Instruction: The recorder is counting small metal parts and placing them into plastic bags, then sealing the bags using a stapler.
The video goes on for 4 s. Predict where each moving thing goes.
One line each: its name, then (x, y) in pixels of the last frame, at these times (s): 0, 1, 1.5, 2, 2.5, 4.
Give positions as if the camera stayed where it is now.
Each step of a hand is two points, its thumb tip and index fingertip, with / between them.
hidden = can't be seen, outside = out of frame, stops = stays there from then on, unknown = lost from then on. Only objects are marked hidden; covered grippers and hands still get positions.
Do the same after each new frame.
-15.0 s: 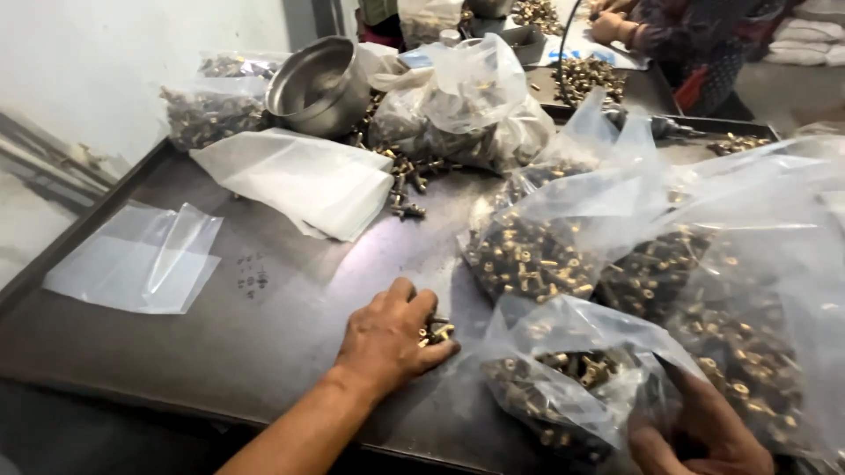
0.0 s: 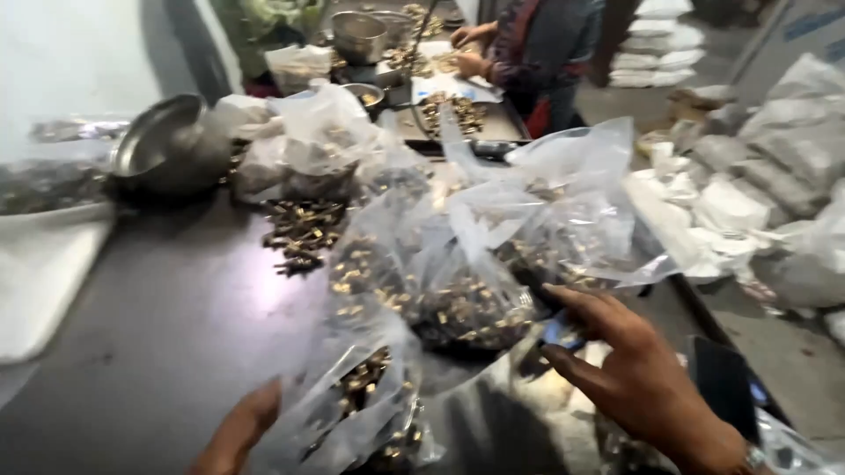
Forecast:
clear plastic bag of brass parts: (359, 402) (335, 419) (373, 415) (385, 453) (419, 443) (423, 460)
blue metal stapler: (554, 338) (560, 358) stops
left hand: outside/(294, 424) (227, 410)/(309, 371) (258, 397)/(225, 389) (281, 411)/(340, 426) (314, 461)/(270, 455) (305, 384)/(269, 383)
right hand: (548, 355)/(545, 283) (414, 462)/(397, 444) (521, 350)/(507, 343) (458, 459)/(432, 451) (559, 374)/(536, 375) (585, 372)/(576, 359)

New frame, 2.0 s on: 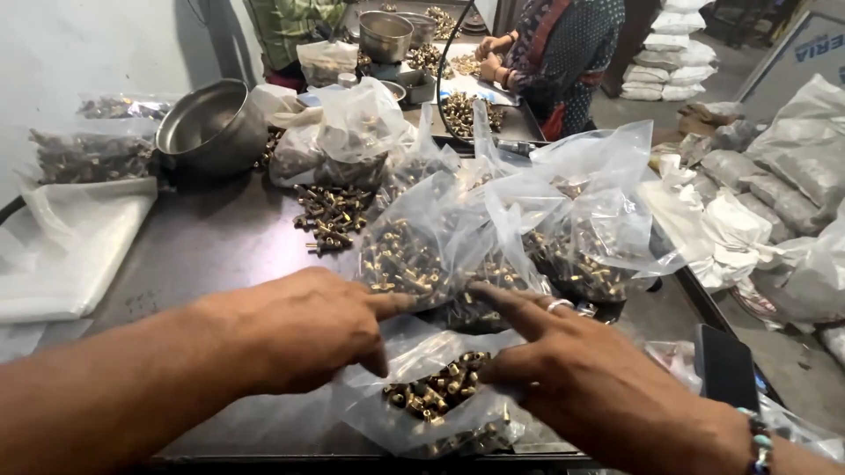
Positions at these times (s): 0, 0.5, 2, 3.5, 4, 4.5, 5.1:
clear plastic bag of brass parts: (433, 389) (465, 379) (472, 389) (464, 378) (469, 363) (467, 366) (458, 373)
left hand: (340, 350)/(388, 370) (378, 385)/(338, 380) (375, 317)/(343, 316) (392, 365)/(393, 344) (410, 353)/(391, 315) (412, 345)/(407, 326) (347, 300)/(365, 312)
right hand: (499, 394)/(477, 387) (589, 330)/(567, 333) (614, 326)/(605, 318) unknown

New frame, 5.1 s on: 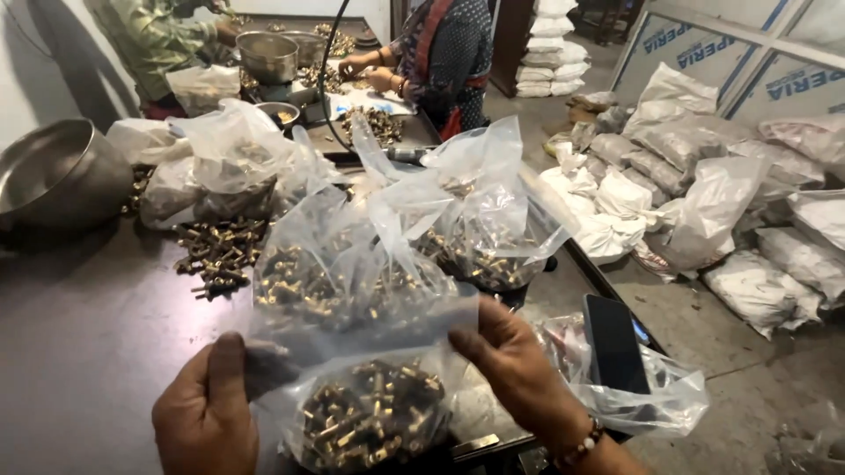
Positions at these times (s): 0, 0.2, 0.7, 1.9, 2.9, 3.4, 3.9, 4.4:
clear plastic bag of brass parts: (370, 393) (372, 400) (372, 402) (378, 401) (384, 422) (380, 428) stops
left hand: (237, 343)/(263, 352) (251, 350)/(274, 352) (252, 364)/(269, 358) (280, 375)/(276, 363) (302, 397)/(297, 384) (336, 402)/(343, 382) (351, 402)/(364, 362) (345, 403)/(350, 376)
right hand: (446, 321)/(443, 329) (465, 339)/(444, 362) (465, 356)/(443, 361) (488, 339)/(487, 331) (474, 378)/(483, 372) (406, 399)/(408, 377) (405, 391)/(397, 365) (394, 388)/(407, 376)

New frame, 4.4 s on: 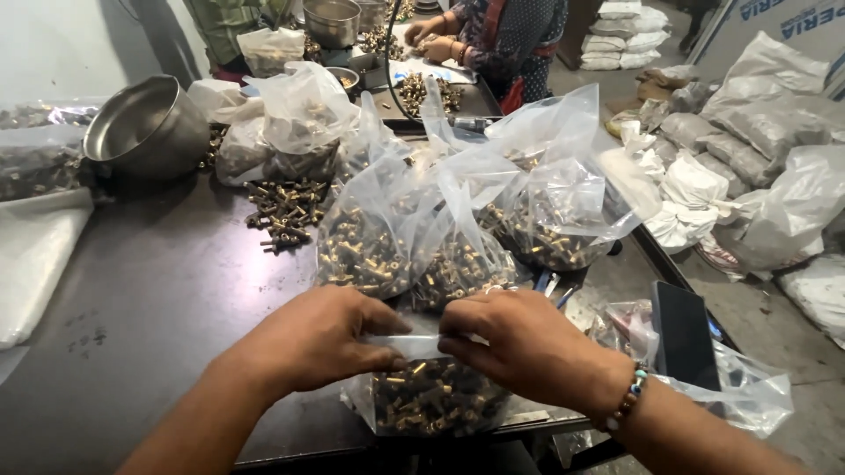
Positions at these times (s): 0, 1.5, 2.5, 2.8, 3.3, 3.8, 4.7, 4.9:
clear plastic bag of brass parts: (433, 389) (439, 388) (421, 361) (417, 361) (398, 358) (337, 327) (416, 365) (410, 367)
blue metal stapler: (553, 288) (553, 288) (553, 288) (553, 288) (553, 301) (588, 272) (346, 340) (368, 355)
left hand: (398, 361)/(403, 336) (402, 372)/(396, 366) (375, 307)/(370, 295) (309, 309)/(320, 302) (565, 304)/(537, 271) (573, 303)/(558, 279) (353, 362)/(365, 301) (357, 369)/(361, 331)
right hand: (446, 352)/(460, 342) (473, 345)/(477, 342) (415, 312)/(406, 304) (422, 321)/(420, 318) (400, 362)/(399, 347) (374, 394)/(377, 386) (423, 333)/(427, 329) (422, 339)/(427, 334)

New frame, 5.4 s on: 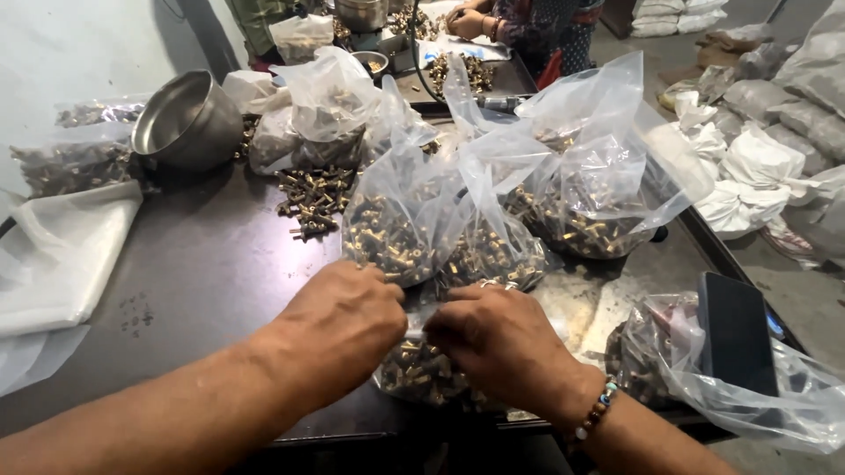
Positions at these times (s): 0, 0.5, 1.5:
clear plastic bag of brass parts: (422, 369) (465, 370) (473, 368)
left hand: (371, 333)/(367, 335) (412, 339)/(405, 339) (425, 335)/(414, 331)
right hand: (439, 344)/(438, 339) (489, 339)/(487, 330) (529, 352)/(529, 341)

